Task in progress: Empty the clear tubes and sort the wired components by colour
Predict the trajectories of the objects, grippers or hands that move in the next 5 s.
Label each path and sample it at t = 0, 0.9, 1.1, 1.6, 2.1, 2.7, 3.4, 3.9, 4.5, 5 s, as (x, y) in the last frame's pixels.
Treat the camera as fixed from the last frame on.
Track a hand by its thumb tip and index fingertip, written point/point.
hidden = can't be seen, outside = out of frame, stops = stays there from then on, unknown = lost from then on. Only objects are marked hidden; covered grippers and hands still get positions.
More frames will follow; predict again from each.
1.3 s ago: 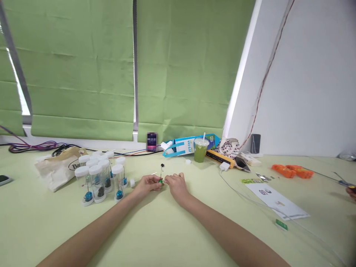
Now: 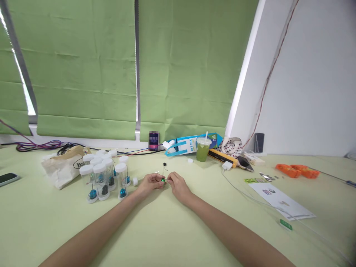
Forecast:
right hand: (171, 180)/(168, 182) (169, 179)/(168, 182) (169, 179)/(169, 182) (168, 180)/(168, 183) (167, 181)/(167, 186) (167, 181)/(168, 186) (171, 179)/(170, 181) (171, 183)/(170, 184) (168, 165)/(168, 158) (166, 167)/(163, 166)

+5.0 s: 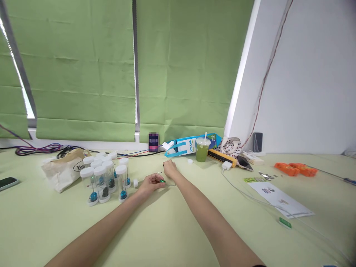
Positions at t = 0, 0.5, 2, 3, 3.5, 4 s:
black wired component: (165, 165) (169, 167) (169, 183) stops
right hand: (166, 168)/(163, 167) (168, 169)/(167, 168) (171, 185)/(167, 183) stops

